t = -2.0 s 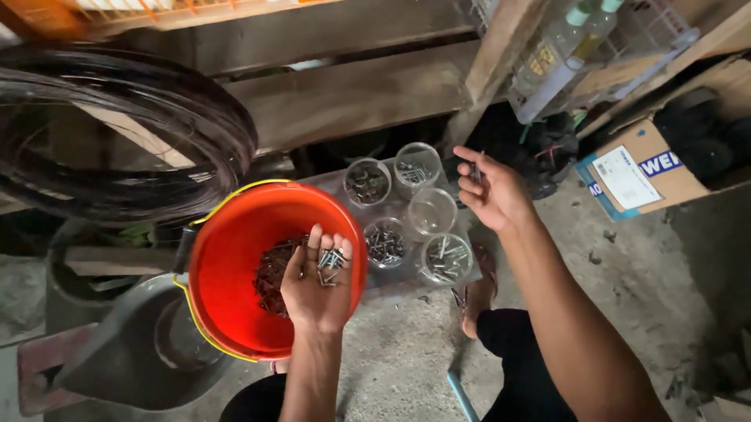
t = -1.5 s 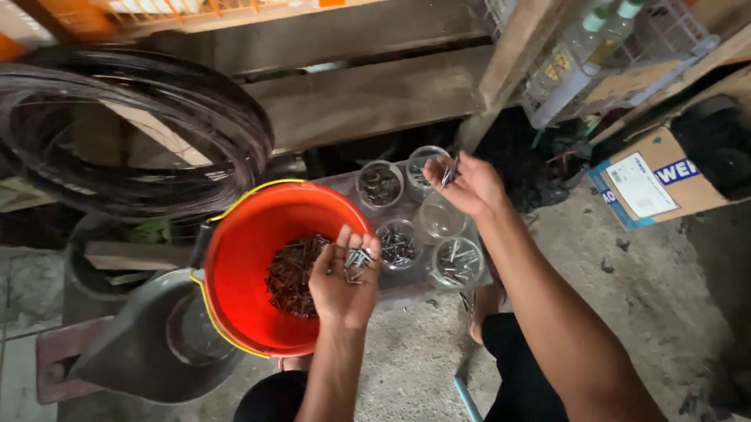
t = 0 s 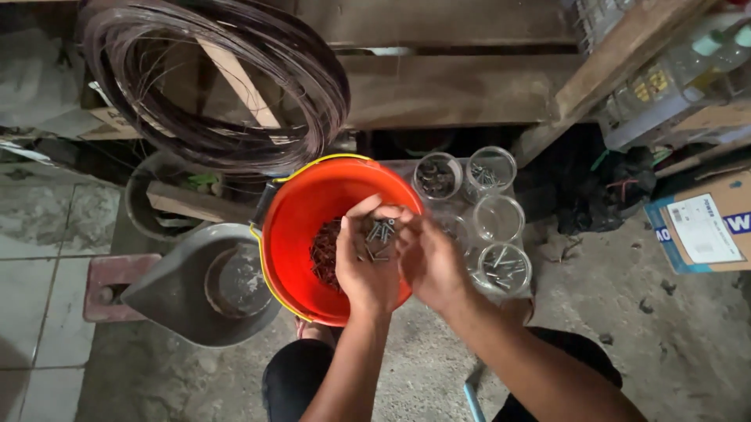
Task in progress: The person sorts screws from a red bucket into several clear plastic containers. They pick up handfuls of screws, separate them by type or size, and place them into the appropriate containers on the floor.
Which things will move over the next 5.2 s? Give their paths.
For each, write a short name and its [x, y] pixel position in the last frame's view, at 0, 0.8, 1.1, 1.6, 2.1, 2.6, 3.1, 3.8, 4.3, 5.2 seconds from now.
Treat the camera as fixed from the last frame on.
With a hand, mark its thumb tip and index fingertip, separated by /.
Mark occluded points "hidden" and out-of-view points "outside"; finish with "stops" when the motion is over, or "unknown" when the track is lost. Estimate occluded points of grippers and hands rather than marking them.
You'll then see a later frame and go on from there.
small bunch of short silver screws: [379, 237] [380, 240] [381, 245] [385, 247] [384, 249] [379, 248] [403, 240] [435, 230] [478, 226] [442, 243]
left hand: [340, 221]/[372, 198] [324, 254]/[367, 183] [331, 261]/[333, 183] [332, 266]/[345, 192] [363, 254]/[395, 201] [378, 266]/[386, 192] [429, 259]/[421, 199] [277, 262]/[280, 196] [282, 235]/[302, 204] [280, 235]/[303, 205]
right hand: [424, 212]/[402, 210] [403, 208]/[379, 209] [405, 209]/[382, 209] [406, 204]/[379, 209] [364, 237]/[351, 213] [382, 220]/[352, 211] [384, 221]/[356, 215] [435, 202]/[421, 214] [490, 201]/[465, 201] [453, 233]/[436, 226]

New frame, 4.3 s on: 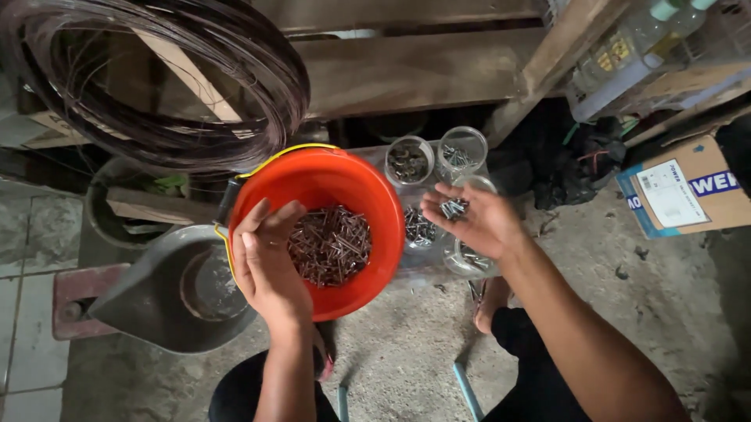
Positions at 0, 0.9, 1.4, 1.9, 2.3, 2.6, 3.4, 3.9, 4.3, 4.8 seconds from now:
small bunch of short silver screws: [453, 209] [418, 229] [418, 229] hidden hidden hidden hidden hidden hidden hidden
left hand: [245, 238]/[264, 203] [243, 238]/[266, 204] [234, 240]/[255, 205] [186, 252]/[203, 214] [155, 260]/[172, 221] [156, 259]/[171, 221] [159, 254]/[178, 216] [167, 252]/[185, 214] [165, 250]/[185, 212] [160, 254]/[181, 216]
right hand: [464, 182]/[439, 184] [429, 218]/[412, 212] [461, 197]/[440, 182] [400, 230]/[369, 217] [353, 274]/[325, 247] [360, 270]/[332, 243] [364, 264]/[339, 238] [365, 264]/[346, 247] [355, 265]/[342, 247] [343, 272]/[344, 254]

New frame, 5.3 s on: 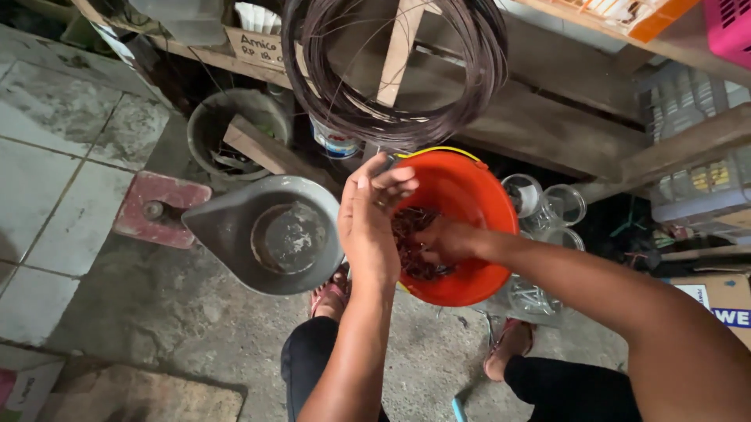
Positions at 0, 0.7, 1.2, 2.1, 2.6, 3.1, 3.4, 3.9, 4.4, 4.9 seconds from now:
large handful of silver screws: hidden [472, 209] [467, 215] [484, 216] [476, 224] [464, 226] [457, 232] [485, 247] [502, 254] [484, 241]
silver screw: hidden hidden hidden hidden hidden [532, 207] [590, 222] [572, 213] hidden hidden
left hand: [361, 180]/[379, 156] [399, 184]/[408, 163] [427, 203]/[456, 192] [453, 186]/[477, 180] [450, 196]/[467, 180] [445, 199]/[463, 181] [441, 201]/[457, 181] [473, 214]/[489, 199] [489, 219]/[509, 206] [468, 210]/[487, 196]
right hand: [422, 259]/[424, 248] [470, 183]/[469, 198] [490, 190]/[478, 200] [519, 208]/[509, 188] [530, 209]/[514, 187] [527, 214]/[534, 186] [594, 222]/[595, 209] [580, 217]/[583, 211] [631, 214]/[630, 196] [533, 267]/[534, 230]

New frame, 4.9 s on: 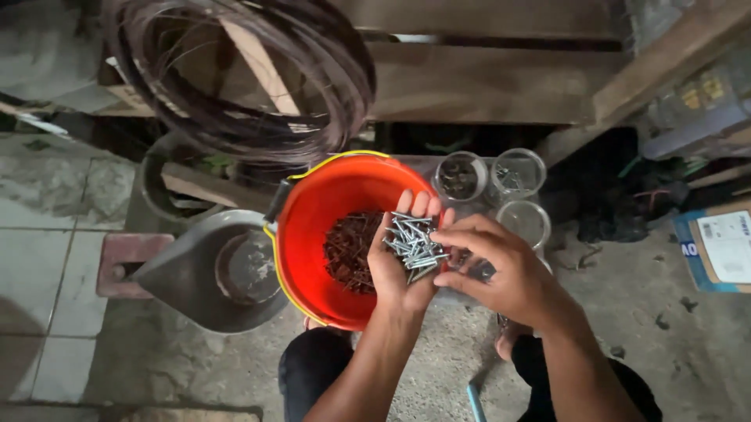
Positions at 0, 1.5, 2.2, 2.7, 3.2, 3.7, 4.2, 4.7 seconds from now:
large handful of silver screws: [414, 243] [381, 237] [382, 246] [436, 267] [445, 270] [423, 252] [409, 242] [411, 243]
silver screw: hidden [390, 242] [545, 166] hidden hidden hidden hidden hidden
long thick screw: hidden [381, 261] [375, 271] [426, 293] [439, 298] [425, 284] [410, 270] [413, 270]
left hand: [388, 214]/[409, 191] [358, 215]/[375, 194] [360, 219]/[376, 196] [417, 234]/[438, 220] [430, 243]/[455, 227] [412, 233]/[435, 216] [391, 220]/[411, 202] [391, 217]/[413, 200]
right hand: [438, 277]/[431, 236] [401, 241]/[403, 233] [560, 172]/[563, 166] [531, 170]/[538, 160] [468, 289]/[462, 267] [433, 270]/[428, 262] [416, 258]/[407, 256] [433, 240]/[430, 228]

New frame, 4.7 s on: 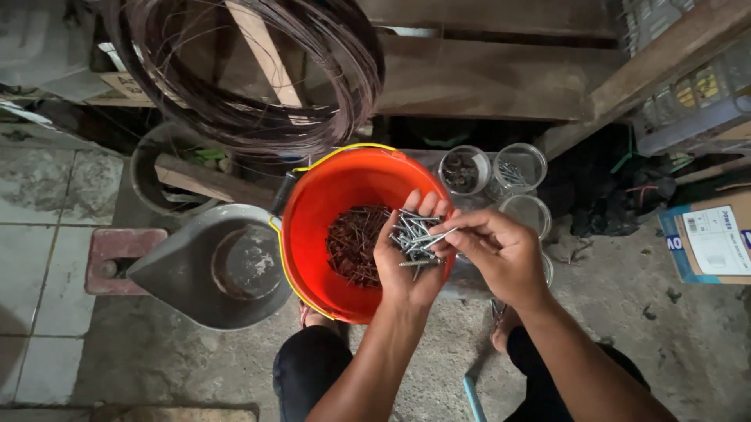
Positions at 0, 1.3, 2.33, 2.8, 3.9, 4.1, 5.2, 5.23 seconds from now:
large handful of silver screws: [415, 237] [418, 245] [420, 246] [424, 247] [409, 246] [406, 246] [397, 243] [397, 242]
silver screw: [439, 237] [533, 166] hidden hidden hidden hidden hidden hidden
long silver screw: hidden hidden hidden [444, 248] [517, 253] [545, 265] [523, 254] [520, 259]
long thick screw: [418, 264] [415, 271] [423, 274] [425, 273] [408, 271] [402, 272] [393, 269] [393, 269]
left hand: [395, 211]/[418, 193] [398, 211]/[419, 194] [408, 221]/[431, 203] [407, 221]/[430, 204] [390, 211]/[409, 197] [386, 214]/[405, 198] [376, 213]/[395, 194] [376, 213]/[395, 194]
right hand: [443, 233]/[439, 221] [543, 169]/[542, 163] [441, 260]/[419, 244] [444, 255]/[437, 246] [529, 249]/[521, 235] [552, 256]/[544, 256] [538, 249]/[528, 240] [539, 240]/[530, 230]

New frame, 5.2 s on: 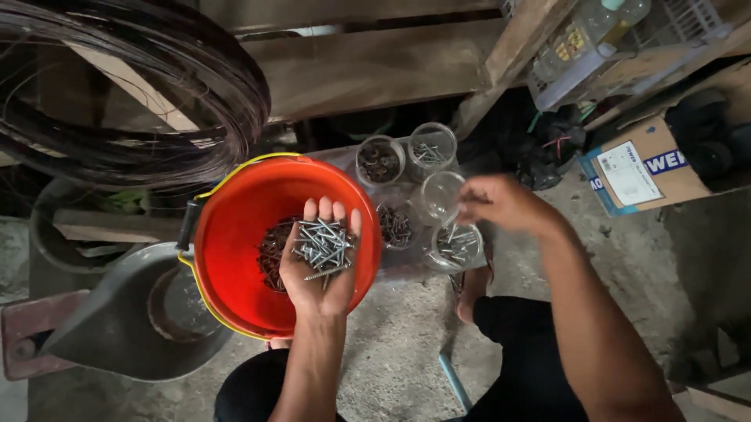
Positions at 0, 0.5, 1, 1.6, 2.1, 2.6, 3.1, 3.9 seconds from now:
large handful of silver screws: [324, 246] [327, 248] [338, 243] [339, 240] [332, 245] [342, 243] [332, 247] [326, 248]
long thick screw: [325, 273] [329, 276] [343, 271] [329, 270] [418, 239] hidden hidden hidden
left hand: [297, 222]/[310, 199] [301, 221]/[317, 199] [313, 224]/[332, 202] [314, 223]/[332, 201] [302, 221]/[320, 199] [314, 217]/[332, 197] [306, 227]/[323, 205] [297, 229]/[314, 206]
right hand: [462, 211]/[453, 203] [448, 153]/[442, 130] [359, 274]/[346, 254] [341, 269]/[334, 271] [427, 238]/[420, 231] [407, 227]/[403, 211] [344, 250]/[335, 245] [334, 235]/[329, 232]

